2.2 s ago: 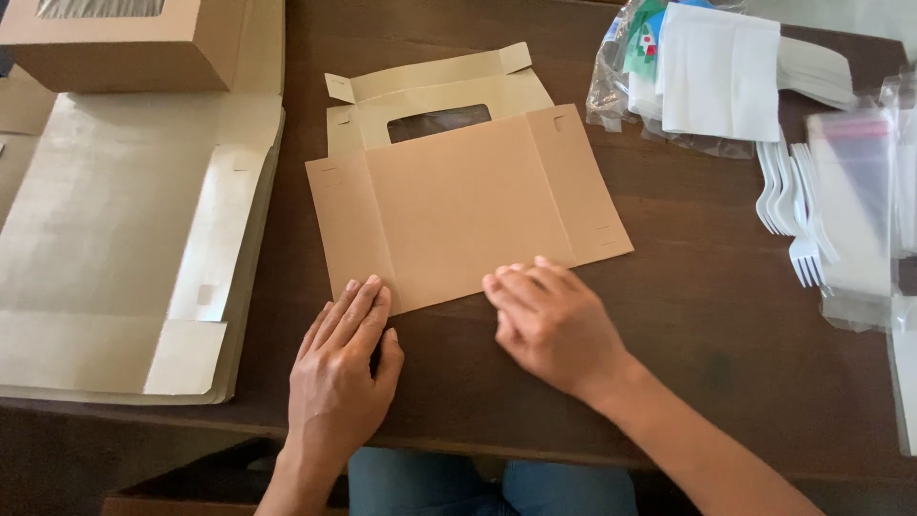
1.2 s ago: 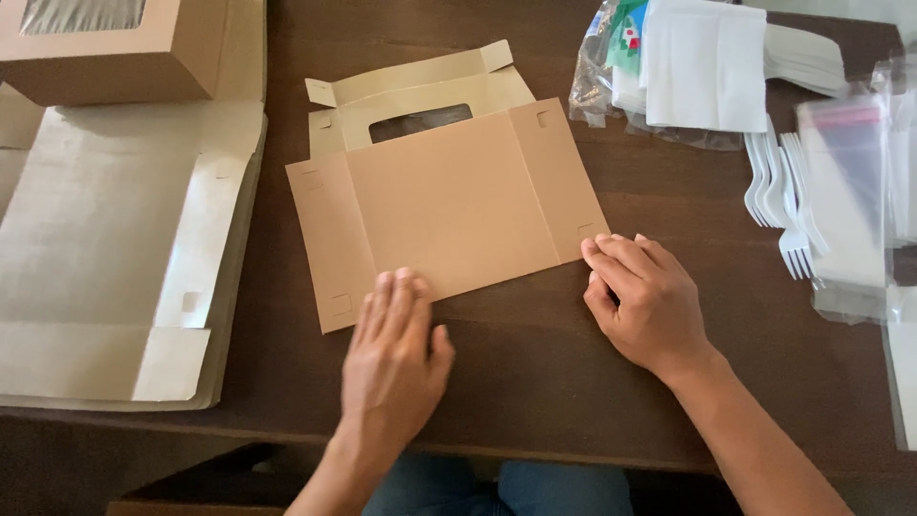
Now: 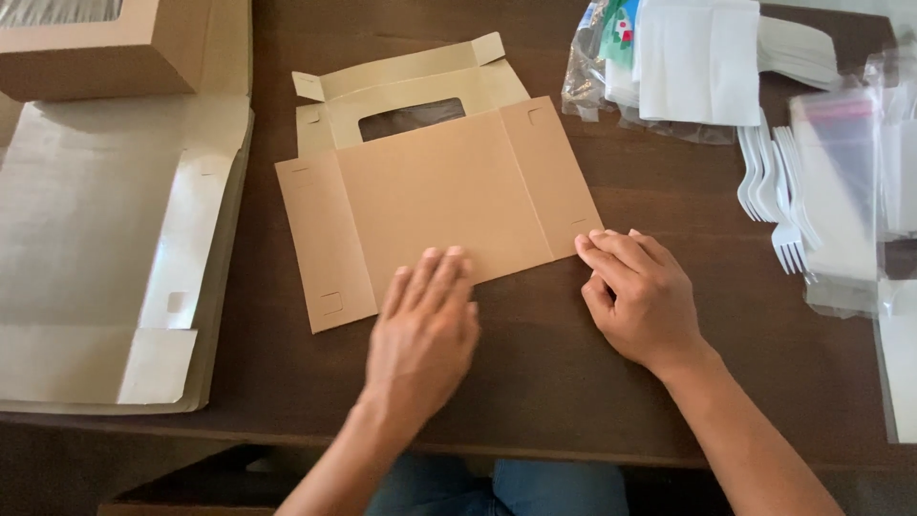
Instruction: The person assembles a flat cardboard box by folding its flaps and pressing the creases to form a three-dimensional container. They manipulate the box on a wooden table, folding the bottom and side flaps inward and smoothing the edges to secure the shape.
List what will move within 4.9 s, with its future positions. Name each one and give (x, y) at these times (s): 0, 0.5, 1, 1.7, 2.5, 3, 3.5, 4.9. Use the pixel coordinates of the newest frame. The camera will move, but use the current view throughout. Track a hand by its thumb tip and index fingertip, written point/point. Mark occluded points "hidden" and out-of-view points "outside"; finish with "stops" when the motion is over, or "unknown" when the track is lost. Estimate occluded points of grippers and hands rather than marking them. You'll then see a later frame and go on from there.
left hand: (470, 308)/(469, 266) (345, 327)/(343, 284) (342, 327)/(341, 285) (342, 327)/(341, 286) (394, 334)/(345, 284) (547, 321)/(491, 258) (570, 308)/(548, 248) (363, 343)/(360, 298)
right hand: (600, 269)/(582, 249) (605, 263)/(578, 244) (455, 316)/(439, 288) (432, 326)/(408, 301) (608, 266)/(580, 248) (603, 270)/(582, 256) (602, 271)/(581, 259) (402, 326)/(381, 295)

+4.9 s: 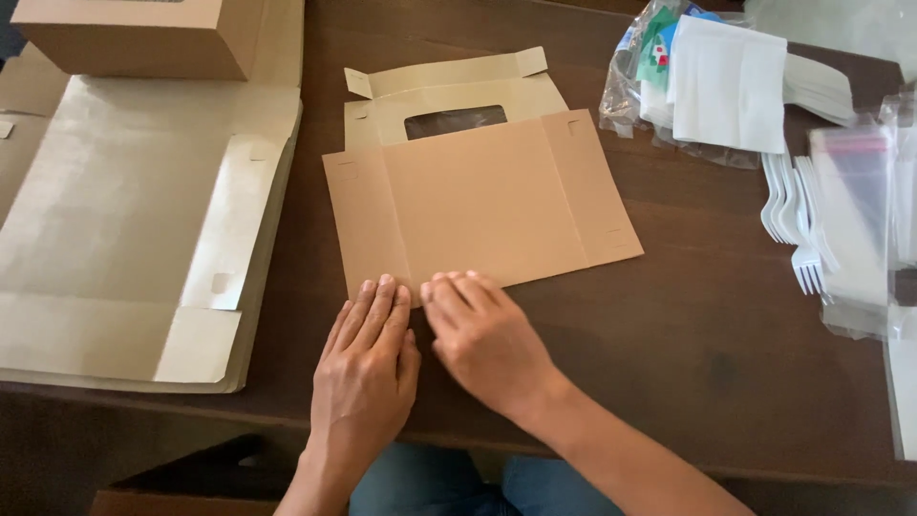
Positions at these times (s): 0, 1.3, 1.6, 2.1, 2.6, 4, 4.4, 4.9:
flat brown cardboard box with window: (474, 188) (488, 183) (488, 184) (486, 183) (483, 183) (504, 319) (489, 300) (475, 288)
left hand: (406, 333)/(405, 290) (477, 342)/(459, 287) (565, 328)/(556, 269) (520, 271)/(526, 229) (451, 182)/(422, 138) (395, 337)/(398, 275) (401, 341)/(412, 223) (414, 317)/(424, 282)
right hand: (443, 320)/(425, 288) (634, 274)/(615, 254) (624, 278)/(611, 264) (627, 278)/(608, 262) (626, 275)/(612, 260) (619, 369)/(592, 318) (614, 242)/(616, 264) (581, 187)/(569, 198)

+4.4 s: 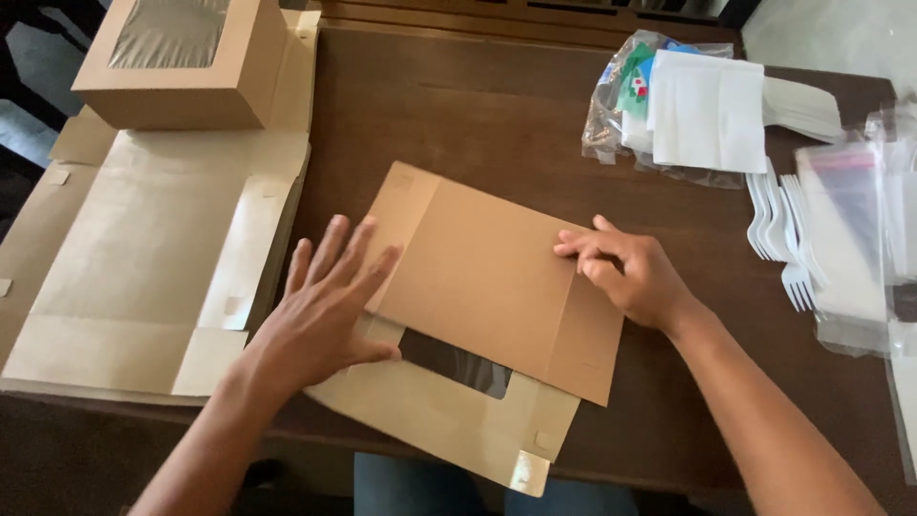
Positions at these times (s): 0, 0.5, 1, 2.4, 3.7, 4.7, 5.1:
flat brown cardboard box with window: (473, 318) (458, 307) (474, 267) (457, 238) (455, 190) stops
left hand: (393, 359)/(398, 248) (403, 335)/(412, 302) (410, 167)/(378, 177) (409, 436)/(404, 375) (452, 343)/(446, 323) (432, 309)/(427, 316) (423, 304)/(403, 311)
right hand: (590, 260)/(594, 281) (555, 210)/(546, 220) (673, 377)/(633, 348) (566, 410)/(566, 366) (521, 335)/(517, 303) (547, 296)/(559, 301) (551, 284)/(569, 297)

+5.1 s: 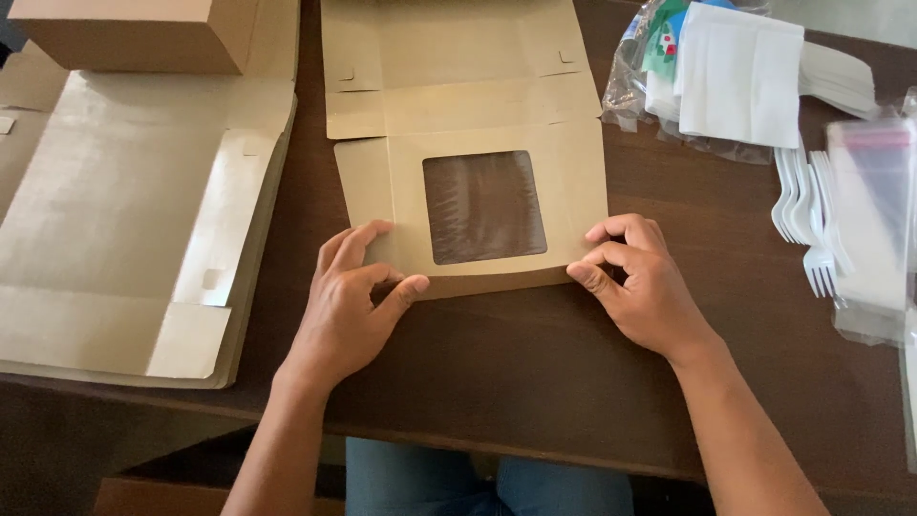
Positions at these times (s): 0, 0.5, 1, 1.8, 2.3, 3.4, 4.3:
left hand: (430, 284)/(406, 290) (423, 276)/(398, 279) (425, 280)/(407, 225) (470, 317)/(486, 286) (470, 310)/(485, 281) (476, 325)/(488, 285) (505, 339)/(495, 273)
right hand: (569, 265)/(586, 280) (567, 255)/(595, 271) (561, 256)/(591, 228) (569, 270)/(568, 268) (541, 302)/(529, 288) (591, 302)/(568, 282) (606, 299)/(575, 277)

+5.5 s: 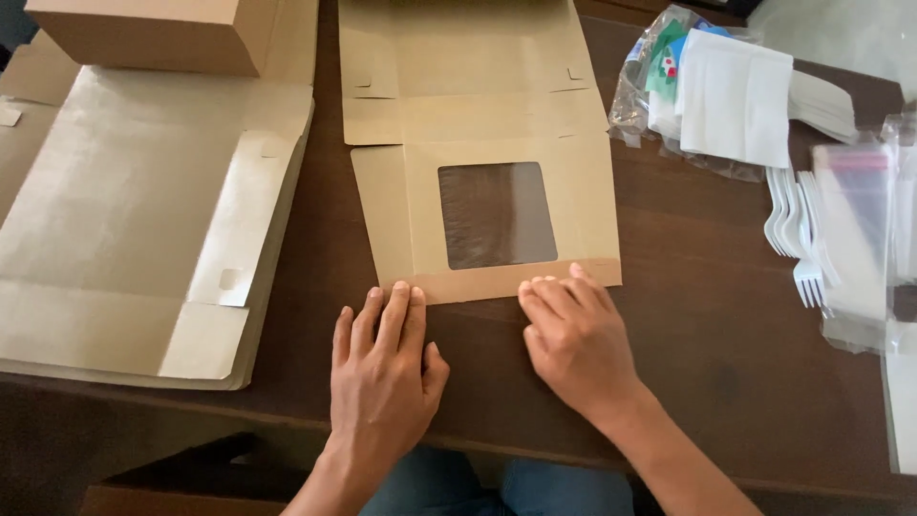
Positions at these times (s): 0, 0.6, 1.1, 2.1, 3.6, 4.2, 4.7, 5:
flat brown cardboard box with window: (477, 152) (478, 152) (482, 155) (496, 151) (491, 154) (487, 154) stops
left hand: (431, 347)/(419, 294) (426, 345)/(420, 293) (428, 346)/(420, 293) (440, 346)/(434, 290) (581, 337)/(577, 281) (444, 342)/(421, 286) (442, 342)/(421, 287) (421, 341)/(421, 289)
right hand: (540, 313)/(522, 291) (441, 314)/(429, 299) (493, 316)/(473, 299) (627, 306)/(601, 282) (632, 304)/(603, 280) (607, 307)/(589, 277) (494, 327)/(476, 291) (438, 328)/(427, 294)

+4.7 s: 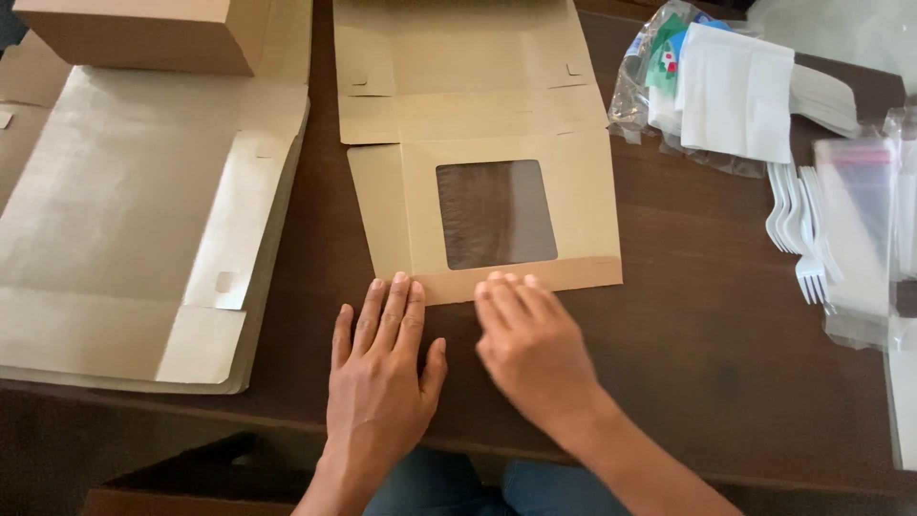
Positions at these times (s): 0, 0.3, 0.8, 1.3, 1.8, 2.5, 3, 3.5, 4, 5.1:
flat brown cardboard box with window: (477, 151) (477, 151) (484, 153) (491, 150) (498, 150) (498, 152) (495, 153) (491, 151) (481, 153) (481, 154)
left hand: (440, 343)/(418, 288) (418, 342)/(418, 289) (431, 342)/(419, 290) (434, 342)/(421, 287) (486, 337)/(448, 280) (605, 333)/(600, 273) (545, 337)/(539, 277) (433, 340)/(432, 281) (427, 343)/(428, 283) (430, 333)/(425, 285)
right hand: (492, 326)/(474, 290) (436, 328)/(424, 294) (466, 329)/(457, 294) (585, 310)/(572, 284) (616, 297)/(606, 275) (634, 300)/(608, 275) (635, 298)/(609, 278) (623, 296)/(600, 269) (509, 322)/(495, 287) (557, 323)/(534, 294)

